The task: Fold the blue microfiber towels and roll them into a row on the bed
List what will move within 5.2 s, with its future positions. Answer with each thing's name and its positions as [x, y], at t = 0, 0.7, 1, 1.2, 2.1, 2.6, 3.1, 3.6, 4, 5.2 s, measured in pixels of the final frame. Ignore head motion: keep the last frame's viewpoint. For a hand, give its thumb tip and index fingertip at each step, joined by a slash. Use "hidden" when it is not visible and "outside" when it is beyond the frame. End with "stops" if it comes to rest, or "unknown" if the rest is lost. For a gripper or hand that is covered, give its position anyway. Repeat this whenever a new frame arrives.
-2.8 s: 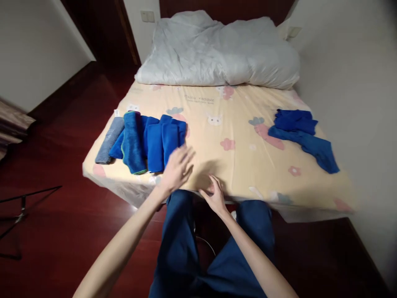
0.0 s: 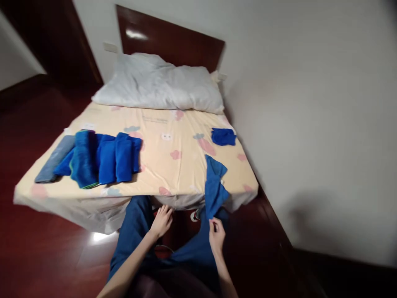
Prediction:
long lighter blue towel: [215, 184] [207, 201] [202, 203] [198, 204] [177, 235] [133, 261] [136, 259] [120, 254] [61, 269] [39, 288]
left hand: [172, 219]/[176, 217] [185, 213]/[187, 215] [186, 204]/[185, 204] [180, 203]/[179, 203] [134, 237]/[135, 234] [105, 254]/[110, 241] [126, 268]/[127, 258] [81, 258]/[80, 256] outside outside
right hand: [213, 223]/[211, 223] [194, 238]/[192, 239] [194, 240]/[193, 242] [193, 240]/[192, 241] [173, 244]/[173, 239] [146, 271]/[152, 271] [139, 266]/[141, 263] [159, 248]/[155, 245] [157, 255]/[154, 254] [172, 230]/[168, 230]

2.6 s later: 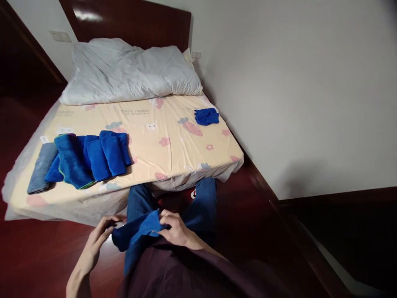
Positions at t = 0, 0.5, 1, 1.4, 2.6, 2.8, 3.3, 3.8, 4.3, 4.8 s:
long lighter blue towel: [141, 227] [143, 222] [129, 225] [80, 248] [70, 263] [115, 224] [168, 148] [185, 159] [186, 148] [180, 135]
left hand: [116, 228]/[118, 219] [136, 230]/[135, 224] [94, 227]/[93, 227] outside outside outside [50, 139]/[57, 144] [98, 140]/[95, 138] [124, 128]/[120, 129] [127, 145]/[128, 144]
right hand: [154, 231]/[159, 230] [147, 227]/[148, 225] [163, 218]/[159, 217] [164, 226]/[161, 227] [173, 205]/[169, 206] [190, 178]/[189, 177] [244, 129]/[237, 128] [264, 136]/[259, 136] [246, 127]/[246, 129] [231, 139]/[229, 138]

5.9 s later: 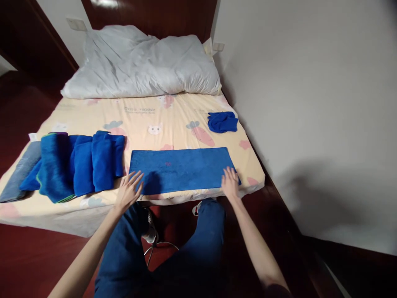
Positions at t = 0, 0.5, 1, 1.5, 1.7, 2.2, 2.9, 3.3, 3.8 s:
left hand: [144, 184]/[146, 174] [170, 176]/[168, 166] [169, 175]/[168, 165] [169, 176]/[169, 165] [169, 177]/[169, 165] [169, 177]/[169, 166] [169, 177]/[169, 166] [169, 177]/[169, 167] [153, 164]/[151, 155]
right hand: [224, 177]/[223, 170] [174, 175]/[177, 166] [218, 168]/[223, 162] [191, 169]/[194, 161] [168, 168]/[169, 159] [220, 153]/[224, 149] [205, 181]/[211, 174] [193, 172]/[198, 165] [197, 172]/[201, 165]

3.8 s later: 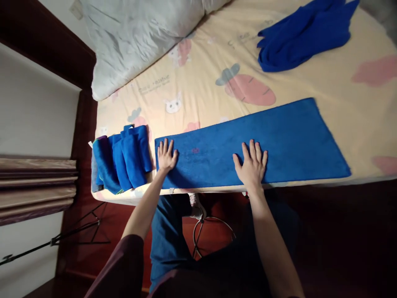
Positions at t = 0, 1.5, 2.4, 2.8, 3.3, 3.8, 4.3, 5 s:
long lighter blue towel: [233, 151] [233, 151] [233, 151] [233, 151] [233, 151] [217, 156] [215, 158] [187, 177]
left hand: [176, 152]/[172, 142] [162, 230]/[154, 216] [162, 221]/[152, 212] [163, 218]/[155, 208] [206, 137]/[210, 132] [218, 125]/[217, 120] [215, 120]/[214, 116] [64, 91]/[92, 84]
right hand: [237, 156]/[243, 144] [242, 205]/[236, 196] [223, 204]/[220, 187] [221, 204]/[219, 184] [227, 202]/[219, 183] [227, 199]/[223, 182] [219, 199]/[221, 186] unknown

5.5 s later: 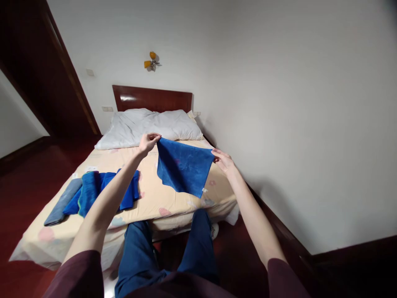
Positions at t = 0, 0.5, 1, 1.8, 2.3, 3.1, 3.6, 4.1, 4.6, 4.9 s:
long lighter blue towel: [184, 167] [185, 167] [187, 182] [172, 168] [173, 188] [174, 192] stops
left hand: [163, 137]/[162, 137] [165, 140]/[163, 140] [160, 163]/[157, 164] [153, 175]/[152, 173] [155, 204]/[153, 205] [155, 210]/[154, 210] [157, 188]/[156, 190] [161, 174]/[161, 176] stops
right hand: [210, 152]/[212, 150] [216, 156]/[219, 154] [217, 170]/[218, 169] [194, 176]/[196, 174] [189, 200]/[192, 201] [193, 209]/[194, 208] [188, 186]/[190, 187] [189, 176]/[189, 179] [187, 177]/[187, 177] [186, 174]/[187, 173]

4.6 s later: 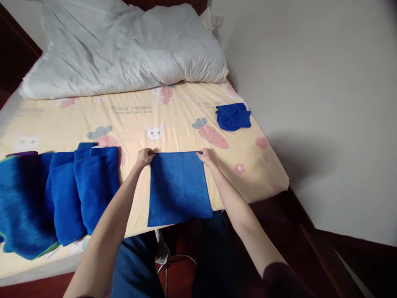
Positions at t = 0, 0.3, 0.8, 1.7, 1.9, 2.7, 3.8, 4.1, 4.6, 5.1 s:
left hand: [155, 155]/[155, 154] [152, 152]/[152, 150] [166, 161]/[162, 151] [147, 238]/[148, 220] [136, 254]/[141, 240] [149, 225]/[157, 214] [148, 232]/[157, 222] [149, 224]/[153, 218] [150, 220]/[150, 225] [149, 221]/[144, 211]
right hand: [196, 153]/[197, 153] [196, 150]/[197, 147] [190, 155]/[192, 146] [206, 211]/[208, 197] [219, 225]/[216, 212] [210, 220]/[202, 212] [212, 216]/[202, 210] [210, 211]/[206, 206] [210, 204]/[207, 203] [213, 207]/[211, 199]

